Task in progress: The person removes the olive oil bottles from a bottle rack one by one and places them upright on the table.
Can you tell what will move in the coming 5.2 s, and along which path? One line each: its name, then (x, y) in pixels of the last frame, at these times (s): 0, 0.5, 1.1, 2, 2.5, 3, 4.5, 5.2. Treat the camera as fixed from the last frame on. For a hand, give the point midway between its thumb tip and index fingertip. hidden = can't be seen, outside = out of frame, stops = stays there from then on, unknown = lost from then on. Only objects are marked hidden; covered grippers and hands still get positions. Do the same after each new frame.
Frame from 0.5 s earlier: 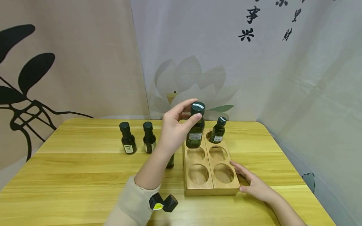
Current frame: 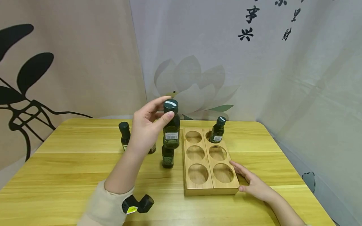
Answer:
dark green olive oil bottle: (171, 126) (148, 127) (145, 137) (147, 151) stops
left hand: (170, 106) (144, 107) (140, 120) (144, 138) (143, 139) (150, 126) (216, 118) (218, 119)

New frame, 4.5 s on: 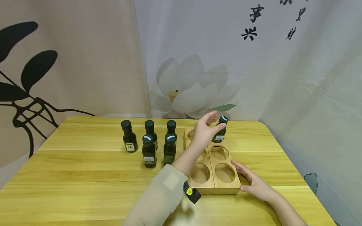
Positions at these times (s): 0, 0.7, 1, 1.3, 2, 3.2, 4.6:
dark green olive oil bottle: (220, 131) (221, 131) (221, 131) (221, 131) (222, 128) (206, 113) (141, 116)
left hand: (218, 117) (220, 119) (220, 119) (220, 119) (222, 114) (207, 96) (134, 97)

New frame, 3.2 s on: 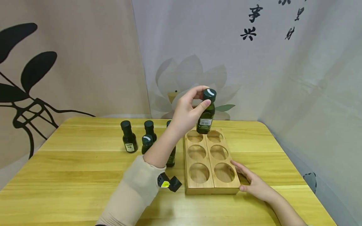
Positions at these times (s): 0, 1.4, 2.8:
dark green olive oil bottle: (206, 113) (141, 116) (126, 146)
left hand: (207, 96) (134, 98) (119, 131)

